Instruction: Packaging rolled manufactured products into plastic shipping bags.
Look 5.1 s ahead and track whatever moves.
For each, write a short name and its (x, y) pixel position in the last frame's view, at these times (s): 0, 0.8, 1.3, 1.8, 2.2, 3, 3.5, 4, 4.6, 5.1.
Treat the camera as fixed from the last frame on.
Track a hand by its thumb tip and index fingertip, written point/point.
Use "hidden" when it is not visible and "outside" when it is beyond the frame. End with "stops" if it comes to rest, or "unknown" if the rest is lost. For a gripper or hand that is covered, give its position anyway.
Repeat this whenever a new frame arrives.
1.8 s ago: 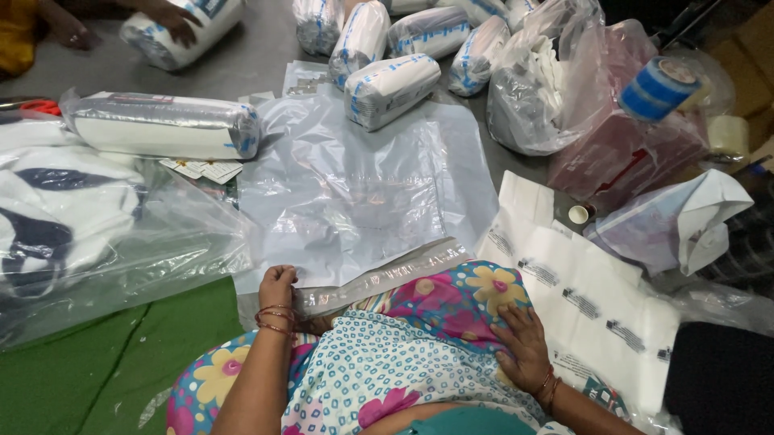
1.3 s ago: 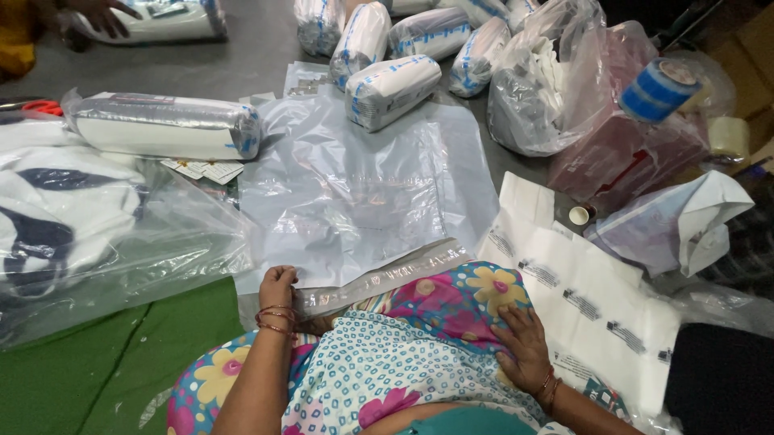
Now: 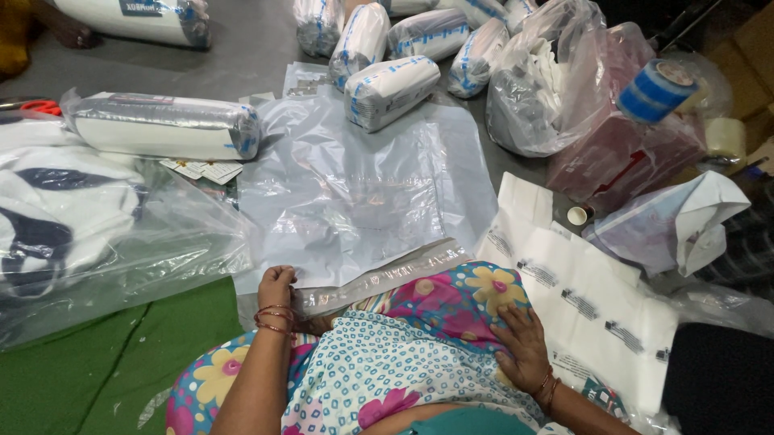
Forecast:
left hand: (291, 269)/(292, 269) (290, 269)/(291, 269) (289, 268)/(290, 269) (289, 267)/(289, 269) (289, 268)/(291, 268) (288, 268)/(290, 269) (288, 268)/(290, 268) (277, 263)/(287, 267) stops

